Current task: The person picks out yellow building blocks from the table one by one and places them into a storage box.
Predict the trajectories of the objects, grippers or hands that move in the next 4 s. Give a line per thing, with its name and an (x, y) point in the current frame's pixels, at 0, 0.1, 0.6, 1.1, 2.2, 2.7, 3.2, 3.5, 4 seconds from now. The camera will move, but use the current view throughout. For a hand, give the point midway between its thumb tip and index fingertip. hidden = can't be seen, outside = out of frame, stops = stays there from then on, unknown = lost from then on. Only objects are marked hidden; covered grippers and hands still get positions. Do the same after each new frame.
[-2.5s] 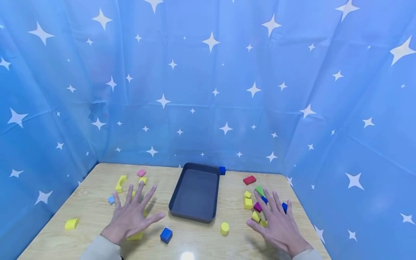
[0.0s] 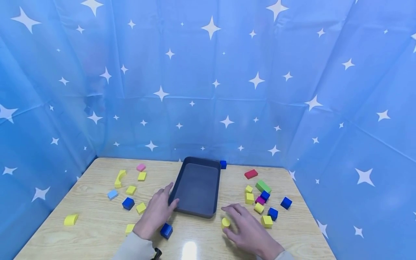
yellow cylinder block: (226, 223) (226, 223) (226, 224) (226, 223) (224, 190) (218, 179) (215, 174) (214, 171) (214, 168)
right hand: (227, 220) (226, 221) (226, 226) (227, 225) (226, 192) (219, 182) (216, 175) (215, 173) (216, 168)

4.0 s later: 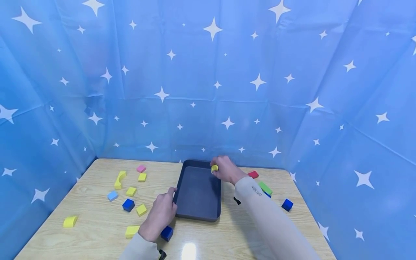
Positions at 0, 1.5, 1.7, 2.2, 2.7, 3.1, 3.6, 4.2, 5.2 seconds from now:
right hand: (216, 169) (215, 173) (215, 173) (213, 171) (214, 172) (215, 174) (219, 177) (228, 181) (252, 191)

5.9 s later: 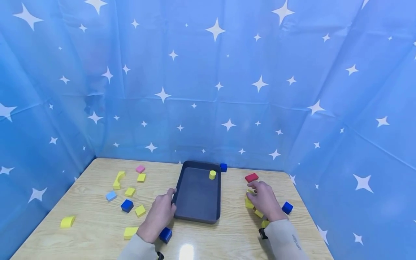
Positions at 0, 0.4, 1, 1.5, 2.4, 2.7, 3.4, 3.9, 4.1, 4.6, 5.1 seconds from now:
small yellow block: (251, 191) (250, 191) (250, 191) (250, 190) (243, 184) (239, 182) (225, 180) (217, 180) (215, 180) (213, 181) (213, 183)
right hand: (252, 191) (251, 190) (251, 191) (251, 189) (245, 183) (240, 182) (226, 181) (219, 180) (216, 181) (214, 182) (214, 184)

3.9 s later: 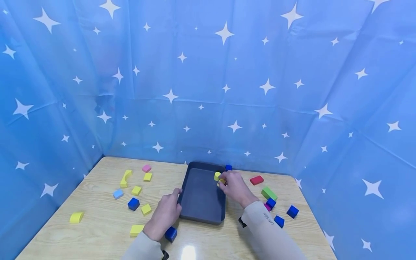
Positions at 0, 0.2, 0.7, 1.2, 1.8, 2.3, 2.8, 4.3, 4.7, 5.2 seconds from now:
small yellow block: (222, 181) (220, 181) (218, 183) (218, 184) (217, 185) stops
right hand: (224, 182) (221, 182) (219, 183) (219, 185) (219, 186) (219, 186) (222, 185) (266, 207) (271, 221) (270, 228)

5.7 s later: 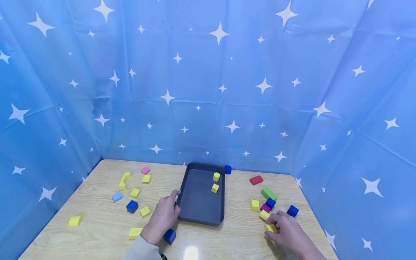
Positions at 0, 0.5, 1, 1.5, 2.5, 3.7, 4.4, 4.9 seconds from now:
yellow cube block: (271, 229) (268, 229) (264, 226) (258, 222) (239, 199) (214, 178) (203, 177) (199, 180)
right hand: (269, 231) (266, 230) (264, 228) (261, 223) (243, 201) (218, 178) (207, 177) (204, 180)

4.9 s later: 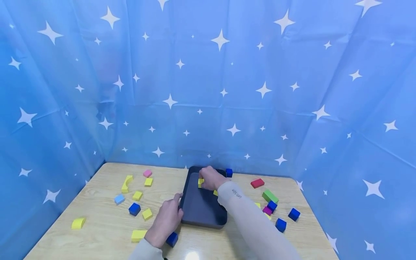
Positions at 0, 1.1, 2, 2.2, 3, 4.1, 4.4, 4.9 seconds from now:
right hand: (205, 183) (208, 182) (222, 183) (226, 184) (252, 192) (256, 207) stops

